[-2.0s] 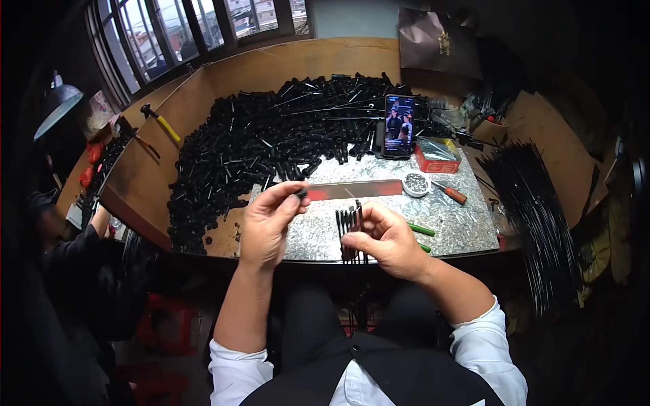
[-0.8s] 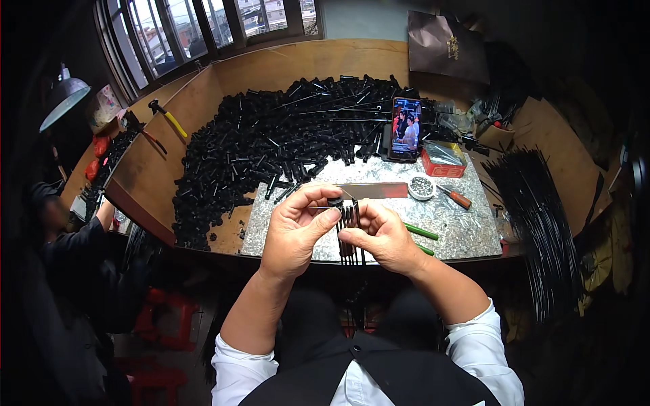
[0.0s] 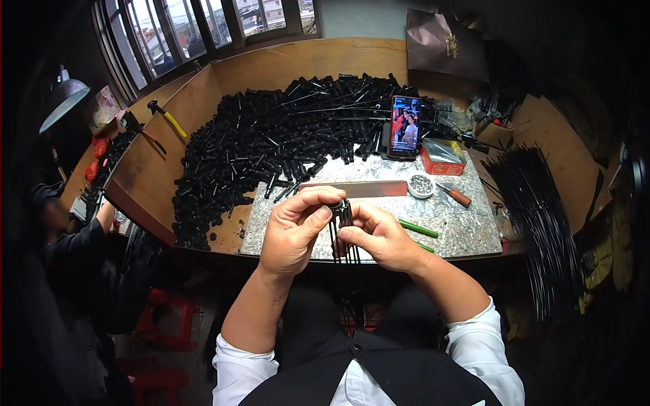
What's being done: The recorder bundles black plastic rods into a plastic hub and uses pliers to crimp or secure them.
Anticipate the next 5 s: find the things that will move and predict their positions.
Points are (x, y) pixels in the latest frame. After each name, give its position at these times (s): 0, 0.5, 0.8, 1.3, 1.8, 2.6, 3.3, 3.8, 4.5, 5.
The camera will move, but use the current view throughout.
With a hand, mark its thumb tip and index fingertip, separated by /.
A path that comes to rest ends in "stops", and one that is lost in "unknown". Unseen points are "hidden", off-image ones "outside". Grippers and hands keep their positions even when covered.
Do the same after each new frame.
black plastic hub: (336, 206) (336, 212) (339, 229) (323, 201) (321, 221) (308, 232) (317, 251) (319, 255) (294, 245) (309, 256)
bundle of black rods: (343, 231) (342, 240) (341, 258) (342, 249) (331, 256) hidden hidden hidden hidden hidden
green-handled pliers: (413, 232) (413, 232) (413, 232) (413, 232) (413, 232) (413, 232) (413, 232) (413, 232) (384, 224) (386, 224)
left hand: (329, 212)/(337, 196) (327, 219)/(338, 199) (326, 237)/(342, 218) (336, 216)/(329, 186) (324, 231)/(321, 209) (322, 234)/(311, 219) (332, 253)/(316, 218) (335, 256)/(317, 221) (312, 243)/(306, 236) (327, 249)/(323, 251)
right hand: (342, 230)/(338, 224) (343, 232)/(340, 240) (346, 258)/(333, 255) (330, 228)/(347, 229) (331, 237)/(340, 242) (325, 249)/(333, 235) (343, 250)/(343, 245) (345, 258)/(349, 255) (388, 234)/(398, 223) (397, 239)/(408, 232)

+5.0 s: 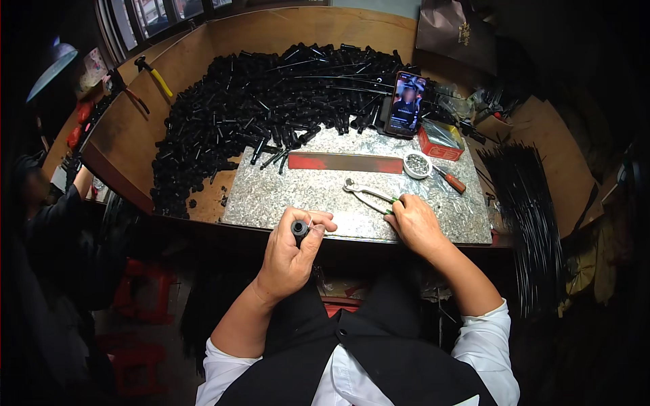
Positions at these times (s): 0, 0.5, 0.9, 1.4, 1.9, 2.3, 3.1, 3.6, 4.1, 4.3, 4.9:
black plastic hub: (300, 229) (301, 233) (303, 237) (303, 238) (306, 239) (304, 242) (295, 254) (311, 259) (306, 257) (307, 258) (301, 261)
green-handled pliers: (380, 201) (380, 210) (384, 221) (381, 224) (375, 228) (369, 243) (351, 272) (359, 266) (354, 271) (355, 270) (400, 189)
left hand: (320, 223)/(315, 225) (334, 242)/(310, 226) (326, 270)/(314, 208) (339, 262)/(313, 211) (346, 256)/(324, 218) (350, 255)/(325, 230) (331, 290)/(322, 253) (341, 303)/(337, 250) (340, 291)/(331, 245) (343, 290)/(332, 245) (344, 281)/(318, 233)
right hand: (388, 217)/(400, 212) (393, 236)/(408, 230) (408, 221)/(419, 202) (404, 222)/(415, 207) (406, 223)/(409, 210) (404, 242)/(419, 240) (384, 293)/(384, 279) (401, 277)/(382, 247) (391, 287)/(369, 269) (380, 288)/(373, 272) (425, 204)/(423, 194)

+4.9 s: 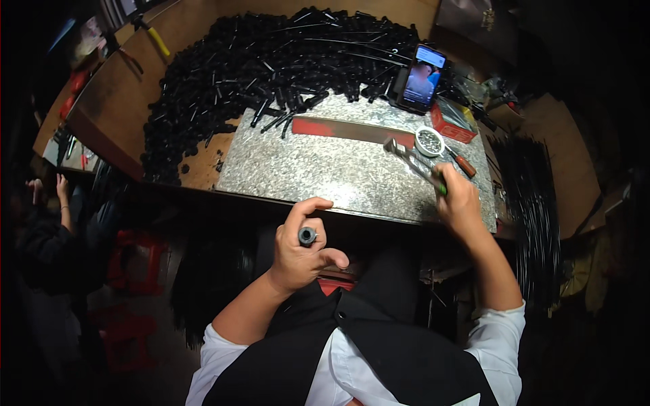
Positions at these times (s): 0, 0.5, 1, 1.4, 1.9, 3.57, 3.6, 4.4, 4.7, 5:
black plastic hub: (307, 235) (306, 245) (311, 241) (312, 238) (329, 240) (308, 236) (308, 236) (306, 235) (302, 237) (299, 235)
green-handled pliers: (416, 165) (410, 128) (409, 125) (418, 117) (416, 161) (354, 222) (353, 222) (371, 243) (334, 243) (327, 184)
left hand: (353, 260)/(328, 205) (351, 275)/(323, 204) (356, 272)/(326, 201) (360, 267)/(326, 196) (376, 269)/(344, 200) (337, 269)/(317, 196) (336, 268)/(317, 196) (344, 264)/(315, 193) (343, 267)/(317, 196) (326, 269)/(310, 191)
right hand: (439, 184)/(439, 173) (430, 145)/(435, 141) (431, 144)/(435, 137) (426, 140)/(433, 137) (373, 201)/(371, 198) (325, 244)/(326, 231) (324, 243)/(326, 230) (324, 251)/(325, 235) (328, 245)/(328, 238) (316, 244)/(326, 229)

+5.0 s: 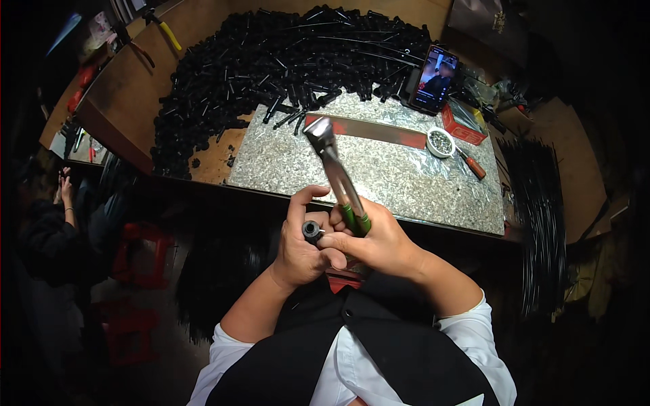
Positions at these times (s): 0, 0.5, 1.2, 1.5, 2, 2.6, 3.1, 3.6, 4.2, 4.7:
black plastic hub: (311, 230) (289, 219) (309, 225) (311, 226) (307, 223) (312, 226) (308, 223) hidden hidden hidden
green-handled pliers: (339, 181) (359, 232) (365, 235) (366, 235) (364, 236) (368, 240) (363, 239) (395, 172) (410, 179) (410, 179)
left hand: (338, 265)/(322, 188) (338, 245)/(306, 185) (358, 246)/(334, 206) (361, 244)/(335, 206) (355, 244)/(330, 203) (361, 250)/(338, 209) (349, 229)/(331, 197) unknown
right hand: (327, 241)/(338, 226) (398, 255)/(377, 213) (404, 244)/(387, 208) (415, 238)/(391, 208) (405, 242)/(387, 208) (415, 251)/(389, 221) (410, 256)/(379, 221) (415, 192)/(418, 160) (513, 211)/(525, 198) (532, 213)/(535, 212)

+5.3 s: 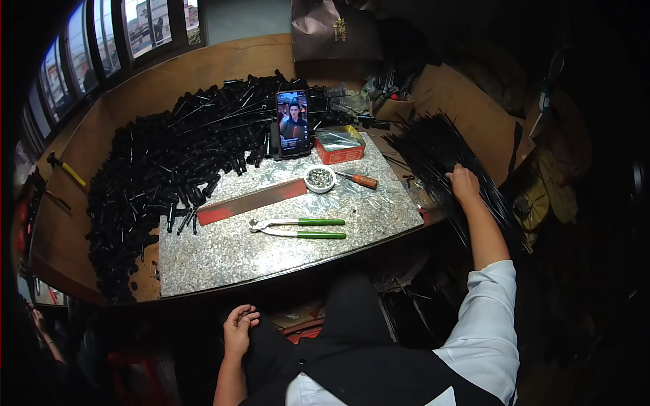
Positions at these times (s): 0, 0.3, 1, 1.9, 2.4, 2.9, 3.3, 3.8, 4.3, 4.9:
bundle of black rods: hidden (446, 140) (459, 106) (221, 215) (232, 198) (201, 232) (222, 229) (212, 228) (205, 249) (199, 256)
left hand: (248, 316)/(249, 305) (246, 315)/(248, 305) (256, 312)/(259, 302) (201, 241)/(226, 245) (228, 271)/(223, 266) (216, 258)/(218, 251) (57, 281)/(65, 276) (119, 263)/(131, 267) (269, 275)/(206, 231) (218, 247)/(216, 236)
right hand: (451, 172)/(459, 173) (455, 155)/(463, 158) (456, 124)/(467, 127) (289, 250)/(297, 239) (285, 241)/(296, 230) (266, 269)/(278, 264) (296, 251)/(305, 240) (272, 245)/(281, 238) (243, 278)/(247, 271) (424, 173)/(426, 169)

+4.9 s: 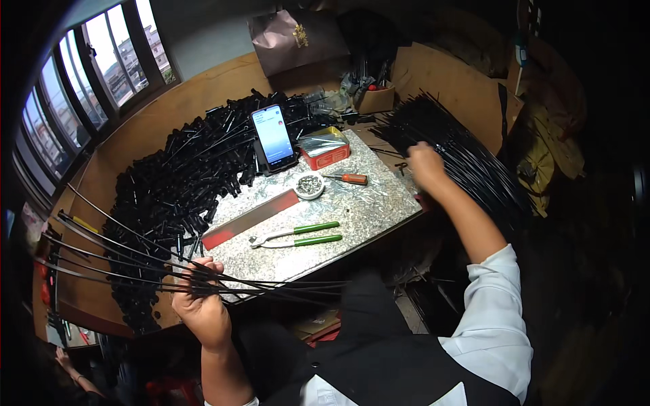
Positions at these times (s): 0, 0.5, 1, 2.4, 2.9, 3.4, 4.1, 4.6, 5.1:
bundle of black rods: (198, 279) (200, 282) (205, 283) (191, 275) (204, 205) (261, 262) (270, 250) (266, 251) (264, 249)
left hand: (213, 269)/(210, 260) (219, 267)/(215, 260) (225, 270)/(227, 266) (216, 266)/(205, 244) (202, 178)/(201, 165) (270, 288)/(274, 254) (296, 288)/(282, 258) (298, 292)/(279, 251) (297, 289)/(276, 249)
right hand: (413, 160)/(415, 156) (445, 157)/(446, 155) (430, 111)/(434, 110) (295, 226)/(285, 219) (284, 279)/(276, 281) (307, 307)/(311, 308) (321, 301)/(320, 289) (340, 279)/(330, 273) (333, 138)/(331, 136)

